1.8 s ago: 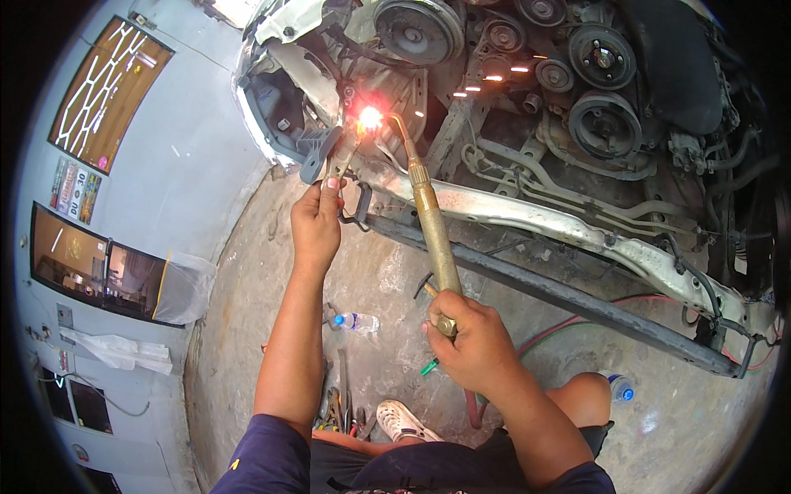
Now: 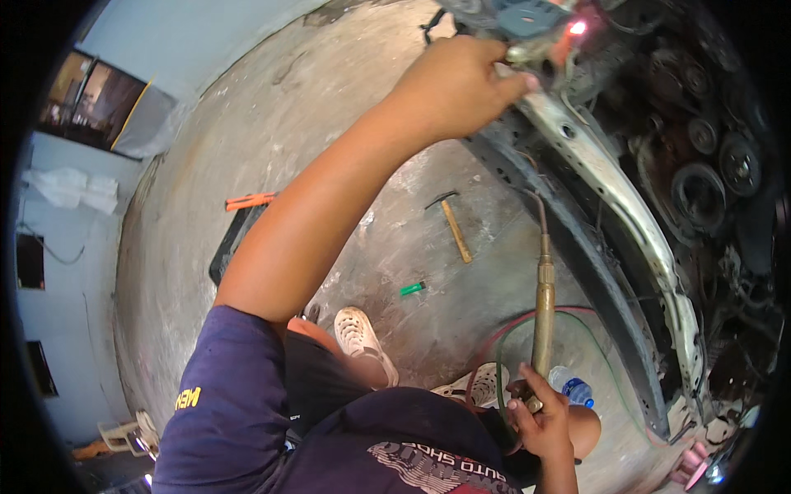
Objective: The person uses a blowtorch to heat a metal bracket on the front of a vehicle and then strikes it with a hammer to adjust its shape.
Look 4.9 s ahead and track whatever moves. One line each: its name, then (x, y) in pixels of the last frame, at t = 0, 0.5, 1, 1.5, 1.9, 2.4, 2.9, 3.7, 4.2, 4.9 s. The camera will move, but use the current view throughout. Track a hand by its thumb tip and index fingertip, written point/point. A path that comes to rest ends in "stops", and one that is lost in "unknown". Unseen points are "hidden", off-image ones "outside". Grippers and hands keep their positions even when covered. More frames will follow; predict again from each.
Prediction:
brass blowtorch: (545, 296) (499, 267) (526, 278) (519, 279) stops
orange-handled sledgehammer: (253, 200) (253, 200) (253, 200) (286, 195) (263, 194) (400, 161) (525, 114) (520, 69) (532, 84) (521, 92)
small wooden-handled hammer: (454, 226) (454, 226) (454, 226) (454, 221) (454, 238) (440, 253) (454, 264) (442, 249) (603, 163) (581, 110)
left hand: (527, 87)/(492, 77) (281, 261)/(282, 257) (338, 292)/(340, 280) (293, 210)/(291, 198) (258, 223)/(255, 221) (383, 193)/(404, 185) (448, 105)/(478, 115) (457, 76)/(492, 67) (487, 77)/(505, 69) (497, 67)/(512, 65)
right hand: (511, 401)/(522, 368) (517, 294)/(520, 286) (552, 302)/(551, 309) (450, 271)/(461, 255) (449, 267)/(457, 258) (437, 278)/(447, 268) (446, 286)/(455, 273) (436, 277)/(439, 260) (562, 187)/(581, 163) (525, 109)/(538, 107)

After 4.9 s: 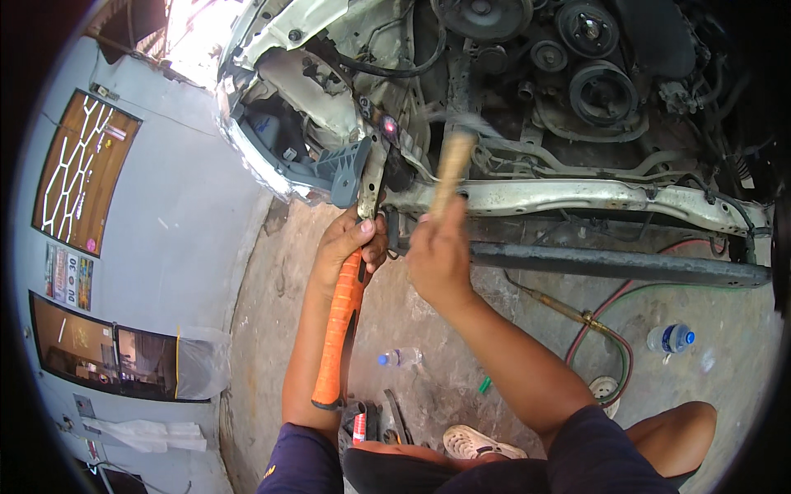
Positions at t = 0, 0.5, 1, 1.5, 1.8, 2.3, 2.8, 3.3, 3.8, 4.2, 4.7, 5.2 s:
orange-handled sledgehammer: (351, 269) (346, 274) (336, 277) (338, 285) (350, 286) (327, 254) (327, 254) (319, 264) (347, 353) (443, 387) (438, 388) (439, 393)
small wooden-handled hammer: (450, 175) (456, 170) (452, 169) (482, 220) (480, 243) (473, 190) (428, 182) (420, 187) (416, 205) (427, 212) (432, 220) (452, 245)
white metal bracket: (373, 169) (373, 169) (373, 169) (373, 169) (373, 169) (373, 169) (373, 169) (375, 172) (373, 183) (381, 181) (388, 181) (407, 223)
left hand: (366, 222)/(383, 197) (364, 219)/(379, 207) (360, 223)/(371, 218) (359, 242)/(373, 235) (368, 245)/(380, 245) (338, 217)/(364, 205) (350, 208)/(367, 215) (346, 216)/(362, 215) (373, 342)/(390, 323) (457, 378)/(450, 367) (444, 392)/(443, 385) (429, 299)/(446, 287)
right hand: (417, 217)/(427, 204) (415, 209)/(428, 204) (430, 209)/(439, 200) (479, 260)/(484, 236) (477, 286)/(485, 252) (446, 235)/(482, 184) (406, 218)/(443, 166) (375, 216)/(391, 195) (384, 212)/(404, 190) (397, 201)/(409, 186) (405, 204)/(414, 183) (440, 268)/(452, 258)

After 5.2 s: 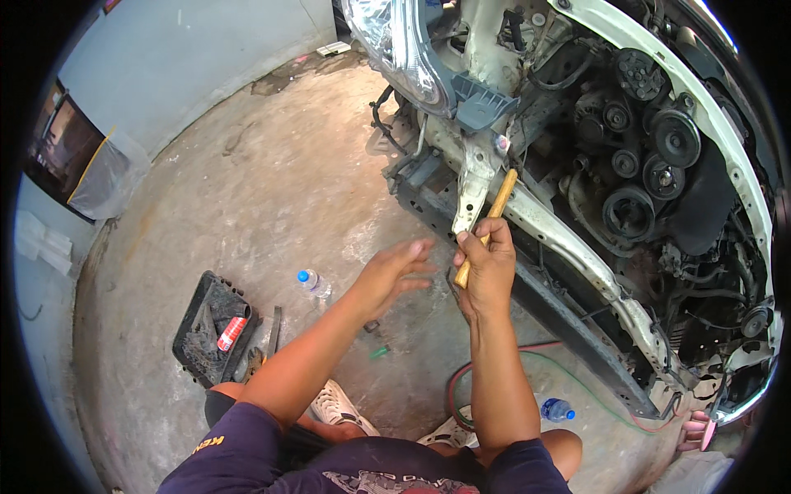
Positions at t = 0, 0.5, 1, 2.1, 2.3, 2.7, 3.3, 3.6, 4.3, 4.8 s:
brass blowtorch: (486, 325) (486, 325) (486, 325) (477, 309) (521, 250) (496, 213) (489, 216) (484, 217) (550, 227) (531, 229)
small wooden-handled hammer: (489, 222) (539, 212) (427, 366) (438, 360) stops
white metal bracket: (476, 179) (414, 208) (338, 294) (361, 223) (405, 188) (459, 119) (465, 109) stops
left hand: (417, 250)/(428, 249) (398, 246)/(402, 252) (315, 311)/(310, 322) (330, 256)/(335, 255) (373, 220)/(374, 220) (444, 142)/(444, 144) (446, 128)/(445, 140) (450, 131)/(445, 140) (447, 130)/(446, 137) (444, 132)/(443, 141)
right hand: (461, 233)/(479, 232) (505, 256)/(517, 247) (440, 364)/(446, 343) (464, 400)/(472, 384) (484, 346)/(503, 339) (476, 314)/(495, 307) (476, 319)/(492, 311) (478, 313)/(496, 305) (523, 297)/(533, 295) (513, 302)/(523, 296)

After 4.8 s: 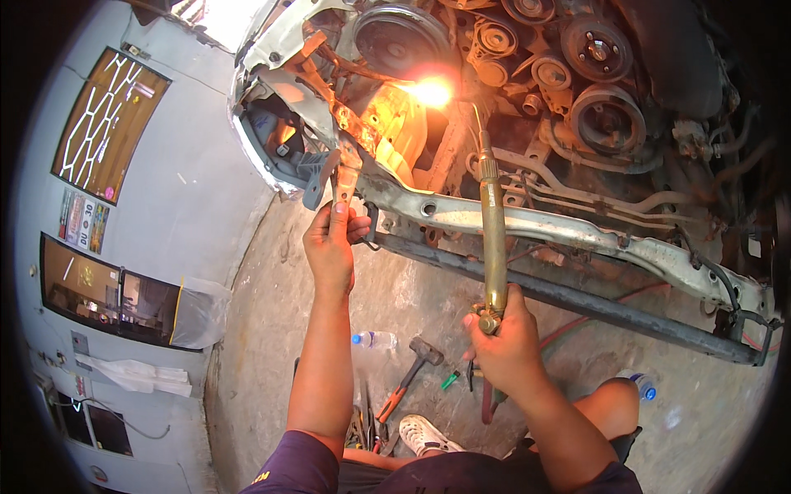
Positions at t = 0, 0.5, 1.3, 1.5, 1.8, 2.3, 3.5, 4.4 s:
brass blowtorch: (493, 220) (492, 226) (494, 233) (495, 233) (499, 233) (499, 235) (484, 235) (489, 242)
left hand: (338, 203)/(350, 205) (333, 217)/(345, 218) (332, 203)/(345, 204) (334, 200)/(348, 199) (332, 198)/(344, 198) (337, 198)/(348, 201) (338, 200)/(349, 200) (354, 190)/(367, 194)
right hand: (471, 316)/(488, 303) (474, 322)/(491, 309) (477, 331)/(492, 318) (476, 331)/(493, 318) (479, 333)/(495, 320) (478, 334)/(496, 322) (470, 333)/(487, 324) (497, 349)/(512, 334)

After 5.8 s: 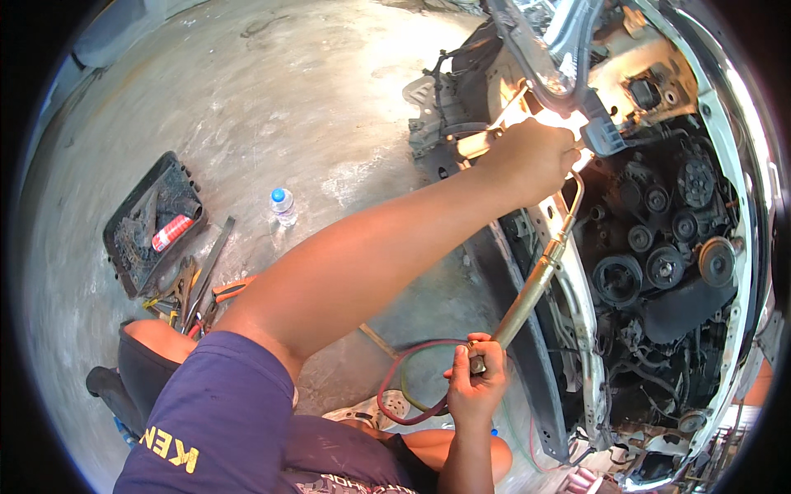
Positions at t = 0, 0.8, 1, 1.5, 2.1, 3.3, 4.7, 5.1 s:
brass blowtorch: (536, 282) (553, 252) (556, 244) (555, 241) (556, 240) (557, 242) stops
white metal bracket: (576, 133) (565, 126) (563, 121) (561, 122) (562, 122) (563, 121) (559, 114) (559, 114)
left hand: (576, 157)/(560, 155) (547, 142)/(540, 134) (542, 138)/(535, 128) (543, 135)/(528, 132) (544, 134)/(531, 132) (545, 134)/(533, 129) (539, 128)/(527, 120) (539, 133)/(526, 124)
right hand: (460, 348)/(468, 352) (484, 337)/(495, 337) (485, 336)/(498, 329) (487, 340)/(501, 333) (487, 340)/(502, 331) (490, 341)/(503, 331) (490, 345)/(506, 335) (489, 348)/(506, 337)

